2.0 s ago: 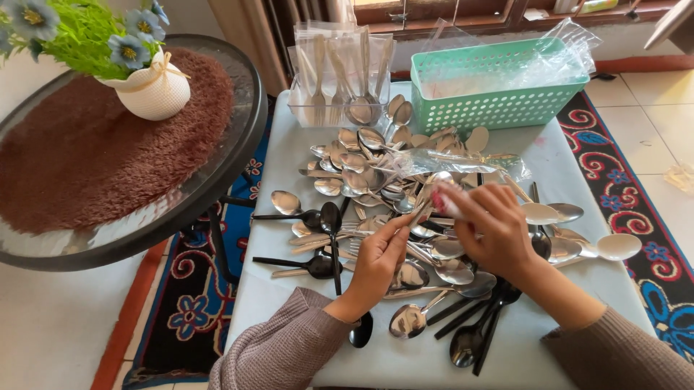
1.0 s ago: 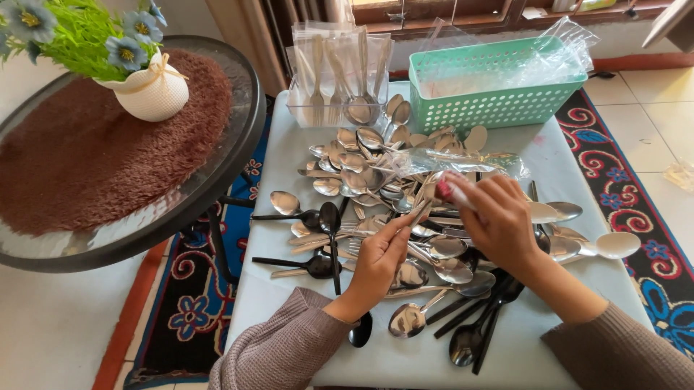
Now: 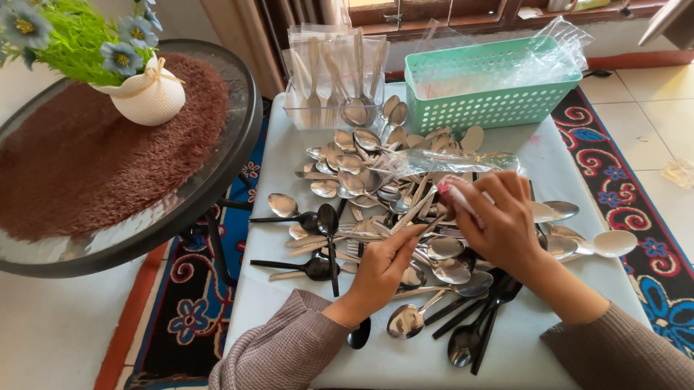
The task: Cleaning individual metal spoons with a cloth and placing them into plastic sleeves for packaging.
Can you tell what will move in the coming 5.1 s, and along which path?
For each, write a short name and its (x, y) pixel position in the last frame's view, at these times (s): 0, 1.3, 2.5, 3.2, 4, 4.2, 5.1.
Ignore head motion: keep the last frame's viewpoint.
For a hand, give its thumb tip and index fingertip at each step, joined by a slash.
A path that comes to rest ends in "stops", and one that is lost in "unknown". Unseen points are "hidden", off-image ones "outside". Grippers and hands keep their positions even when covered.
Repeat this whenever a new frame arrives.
metal spoon: (425, 230) (413, 217) (410, 214) (408, 215) (409, 218) (411, 219) (404, 220)
white and red cloth: (453, 194) (425, 219) (412, 237) (404, 252) (403, 263) (400, 280) (400, 283)
left hand: (411, 241)/(427, 233) (396, 227)/(418, 221) (398, 227)/(416, 210) (384, 224)/(419, 208) (388, 224)/(420, 210) (389, 225)/(422, 212) (381, 221)/(415, 208)
right hand: (458, 202)/(452, 185) (437, 225)/(421, 209) (429, 242)/(408, 227) (418, 258)/(395, 245) (419, 266)/(395, 256) (413, 279)/(389, 272) (416, 282)/(388, 277)

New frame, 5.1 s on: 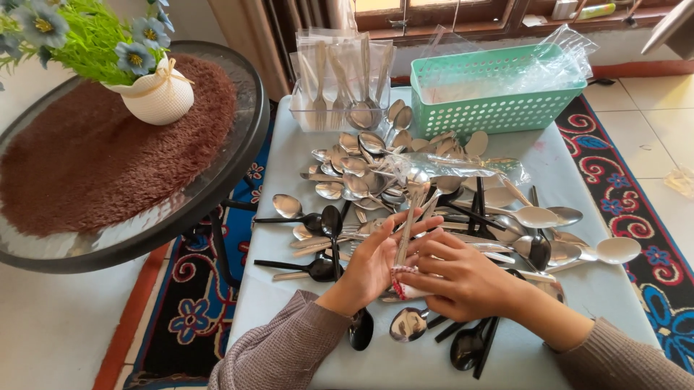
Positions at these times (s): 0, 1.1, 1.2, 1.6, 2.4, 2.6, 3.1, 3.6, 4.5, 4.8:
metal spoon: (409, 222) (419, 225) (421, 225) (422, 221) (428, 228) (422, 230) (417, 223) (418, 221) (425, 225) (423, 226)
white and red cloth: (404, 284) (424, 242) (422, 251) (417, 240) (449, 207) (434, 224) (434, 220) (436, 220) (458, 198) (444, 213)
left hand: (386, 222)/(420, 211) (410, 237)/(426, 222) (414, 240)/(431, 225) (423, 246)/(426, 228) (415, 239)/(432, 238) (412, 238)/(427, 235) (407, 233)/(423, 233) (408, 232)/(423, 232) (412, 239)/(429, 237) (411, 238)/(427, 236)
right hand: (420, 284)/(393, 278) (436, 248)/(419, 236) (432, 261)/(414, 250) (437, 247)/(421, 238) (458, 218)/(447, 202) (445, 233)/(431, 218) (450, 225)/(430, 211) (451, 225)/(434, 211) (466, 208)/(454, 188) (458, 223)/(443, 206)

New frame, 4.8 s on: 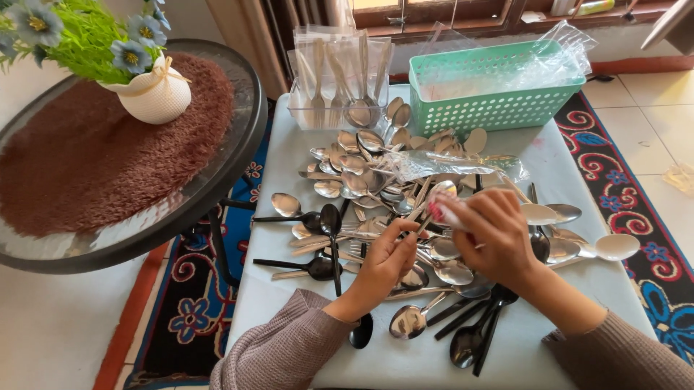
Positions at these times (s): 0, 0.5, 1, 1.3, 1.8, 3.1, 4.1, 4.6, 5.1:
right hand: (458, 221)/(443, 204) (458, 219)/(441, 201) (458, 214)/(447, 196) (450, 227)/(432, 210) (449, 224)/(433, 206) (454, 222)/(436, 204) (458, 212)/(445, 193) (451, 216)/(435, 198) (459, 208)/(445, 187)

